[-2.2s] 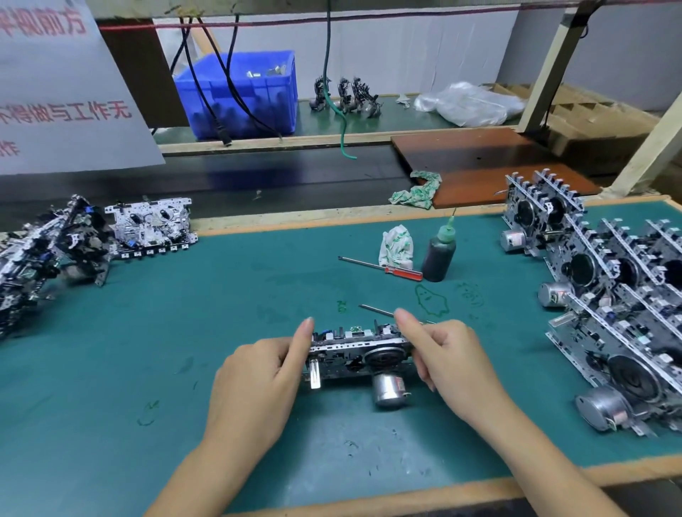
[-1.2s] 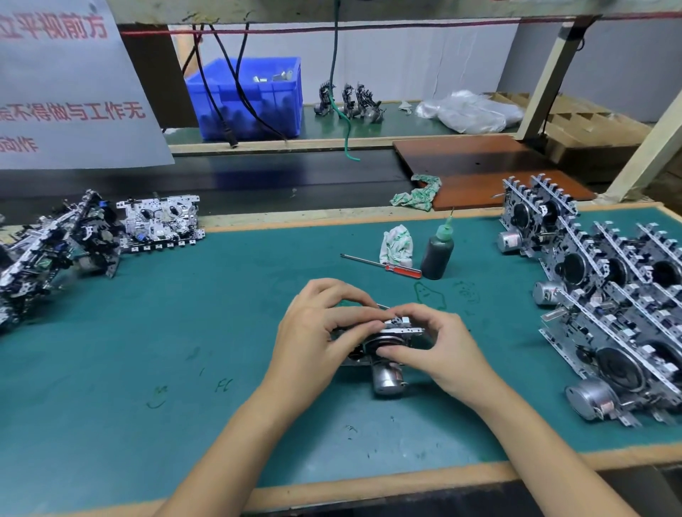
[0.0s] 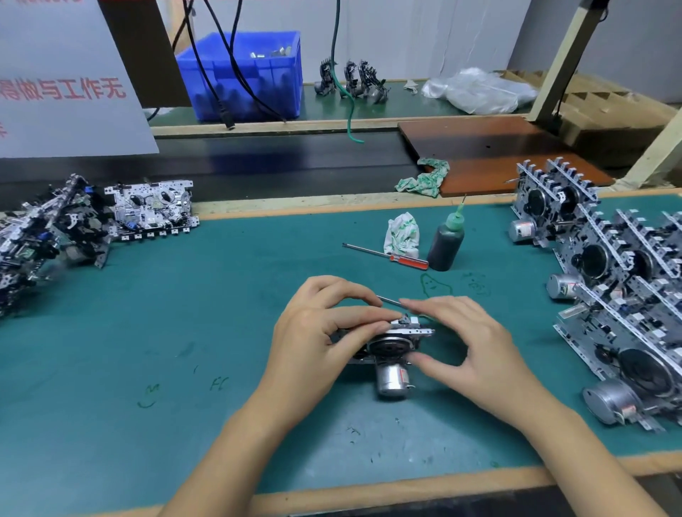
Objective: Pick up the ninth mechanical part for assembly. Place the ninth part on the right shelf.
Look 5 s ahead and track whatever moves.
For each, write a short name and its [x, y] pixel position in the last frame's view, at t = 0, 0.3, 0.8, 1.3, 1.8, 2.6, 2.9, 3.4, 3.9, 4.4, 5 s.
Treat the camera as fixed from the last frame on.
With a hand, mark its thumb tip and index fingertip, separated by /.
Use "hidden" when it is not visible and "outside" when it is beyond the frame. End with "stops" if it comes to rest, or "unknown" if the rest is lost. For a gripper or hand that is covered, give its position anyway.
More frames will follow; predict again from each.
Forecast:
metal cassette mechanism with motor: [382, 343] [383, 344] [384, 343] [384, 346] [384, 342] [445, 320] [552, 263] [558, 249] [542, 253] stops
left hand: [388, 314]/[401, 306] [386, 313]/[401, 306] [385, 309]/[402, 302] [383, 310]/[402, 303] [385, 310]/[404, 304] [437, 283]/[429, 286] [568, 211]/[564, 204] [567, 200]/[566, 194] [523, 217]/[545, 203] [149, 360]/[143, 332] outside
right hand: [405, 353]/[396, 315] [388, 355]/[383, 318] [385, 357]/[386, 323] [418, 351]/[411, 349] [412, 347]/[414, 346] [444, 301]/[478, 309] [555, 231]/[599, 256] [567, 212]/[600, 234] [526, 204]/[539, 202] [125, 319]/[132, 296] outside

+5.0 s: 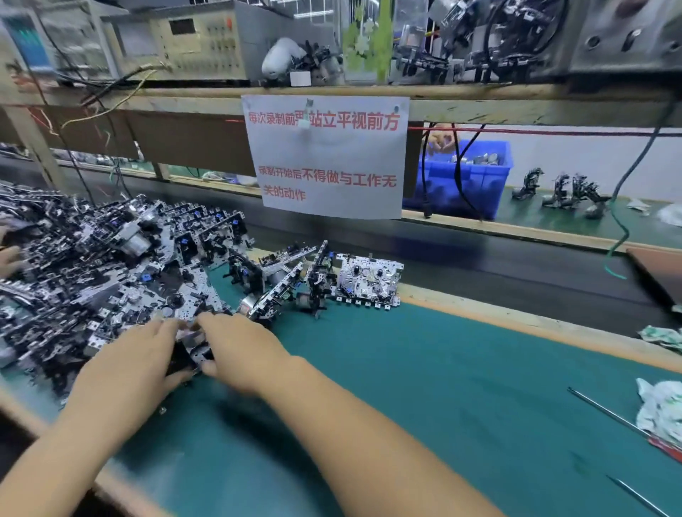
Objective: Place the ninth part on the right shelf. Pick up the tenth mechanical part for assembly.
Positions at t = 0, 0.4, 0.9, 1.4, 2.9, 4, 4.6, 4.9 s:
metal cassette mechanism with motor: [188, 346] [177, 362] [353, 367] [571, 453] outside outside [651, 497] outside
left hand: [192, 372]/[184, 325] [176, 403]/[171, 367] [387, 357]/[391, 326] outside outside/[650, 463] outside/[641, 433] outside/[566, 371] [604, 450]/outside
right hand: [205, 354]/[201, 321] [194, 365]/[198, 337] [358, 345]/[358, 337] outside outside outside outside/[637, 439] outside/[621, 458]

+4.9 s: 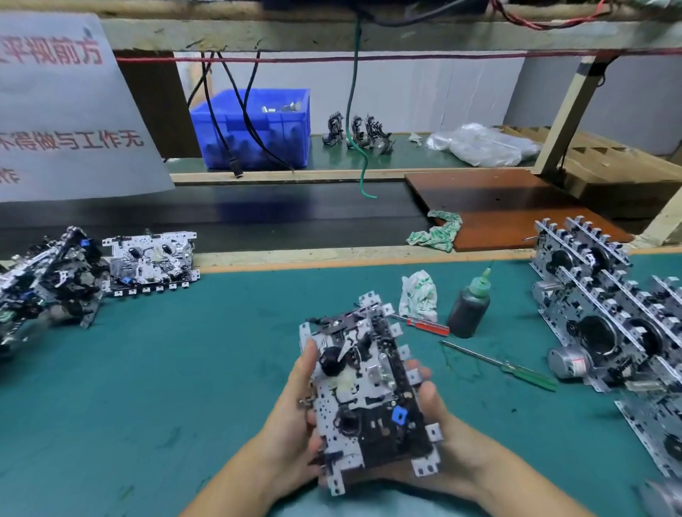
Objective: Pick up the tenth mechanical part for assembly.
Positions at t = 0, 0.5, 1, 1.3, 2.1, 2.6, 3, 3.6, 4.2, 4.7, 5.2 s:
metal cassette mechanism with motor: [365, 392] [342, 384] [341, 387] [341, 387] [339, 388] [341, 390] [342, 391] [340, 372] [339, 383] stops
green-handled screwdriver: [501, 366] [477, 351] [437, 404] [436, 430] [433, 428] [452, 443] [455, 445] [451, 394] [400, 342] stops
dark oil bottle with green nozzle: [470, 308] [470, 308] [470, 308] [470, 308] [470, 308] [470, 308] [470, 308] [470, 308] [470, 308] [474, 299] [451, 332]
left hand: [319, 356]/[388, 387] [314, 331]/[376, 354] [316, 327]/[377, 354] [316, 327]/[376, 358] [294, 325]/[377, 361] [312, 326]/[376, 363] [318, 325]/[375, 362] [284, 314]/[366, 352] [305, 329]/[373, 357] [316, 332]/[378, 360] [320, 333]/[382, 362]
right hand: [387, 421]/[339, 355] [457, 351]/[478, 352] [399, 365]/[408, 400] [379, 385]/[392, 429] [374, 393]/[398, 436] [373, 389]/[419, 448] [374, 384]/[427, 439] [413, 342]/[398, 365] [453, 318]/[486, 294] [470, 298]/[466, 288] [448, 308]/[435, 322]

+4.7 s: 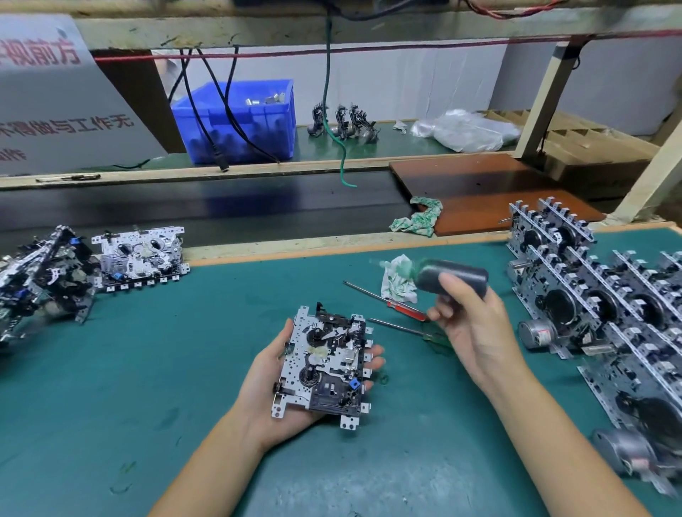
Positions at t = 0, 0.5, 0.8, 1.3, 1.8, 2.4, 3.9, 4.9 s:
metal cassette mechanism with motor: [325, 365] [326, 365] [325, 366] [325, 366] [325, 366] [325, 364] [372, 359] [372, 356]
dark oil bottle with green nozzle: [445, 278] [425, 310] [427, 310] [424, 311] [435, 299] [448, 291] [455, 297] [455, 297]
left hand: [301, 316]/[360, 340] [304, 316]/[364, 341] [305, 314]/[363, 338] [302, 315]/[361, 338] [302, 316]/[362, 343] [280, 303]/[358, 337] [367, 404]/[302, 385] [368, 395]/[309, 401]
right hand: [440, 278]/[438, 269] [419, 287]/[410, 301] [419, 287]/[412, 305] [416, 290]/[412, 311] [431, 282]/[419, 288] [438, 292]/[462, 279] [399, 399]/[436, 385] [399, 407]/[438, 392]

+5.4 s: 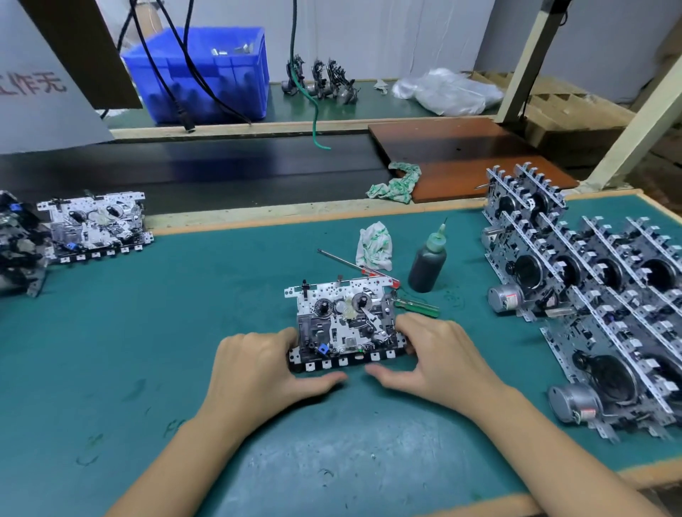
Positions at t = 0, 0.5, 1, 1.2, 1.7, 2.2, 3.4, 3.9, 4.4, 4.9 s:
metal cassette mechanism with motor: [345, 324] [345, 325] [347, 326] [348, 322] [347, 323] [346, 323] [348, 329] [348, 325] [347, 324] [342, 344]
left hand: [342, 379]/[289, 373] [336, 374]/[288, 368] [336, 384]/[286, 371] [328, 364]/[284, 371] [329, 364]/[281, 370] [339, 369]/[283, 370] [332, 375]/[277, 377] [344, 378]/[291, 380] [345, 377]/[293, 371] [290, 305]/[273, 370]
right hand: [362, 366]/[405, 351] [370, 361]/[409, 353] [376, 363]/[412, 352] [371, 369]/[412, 355] [372, 373]/[417, 358] [371, 363]/[416, 362] [371, 373]/[418, 361] [372, 374]/[420, 359] [368, 365]/[414, 360] [383, 324]/[415, 377]

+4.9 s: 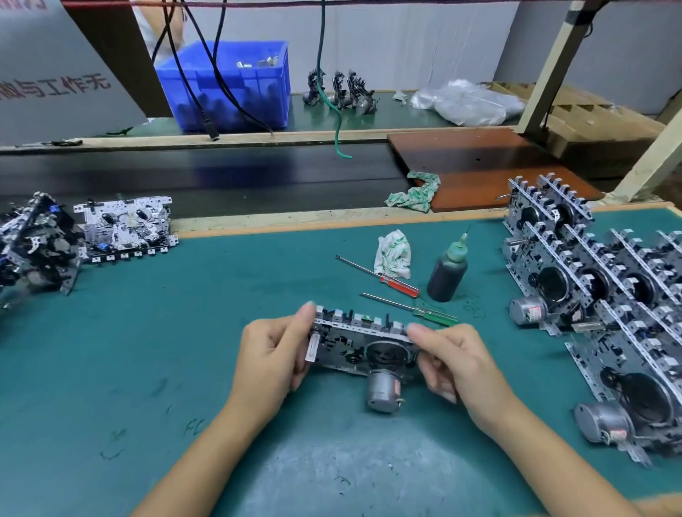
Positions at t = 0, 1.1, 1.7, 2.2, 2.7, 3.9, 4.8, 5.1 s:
metal cassette mechanism with motor: [362, 350] [385, 359] [387, 359] [386, 359] [385, 361] [370, 358] stops
left hand: [312, 309]/[293, 373] [347, 333]/[378, 326] [350, 332]/[379, 326] [351, 329]/[380, 324] [348, 324]/[378, 322] [353, 338]/[371, 315] stops
right hand: [404, 331]/[436, 386] [394, 370]/[396, 332] [397, 368]/[396, 334] [429, 335]/[404, 319] [447, 319]/[442, 370] [417, 356]/[408, 356] [407, 358]/[383, 316] [391, 365]/[377, 325]

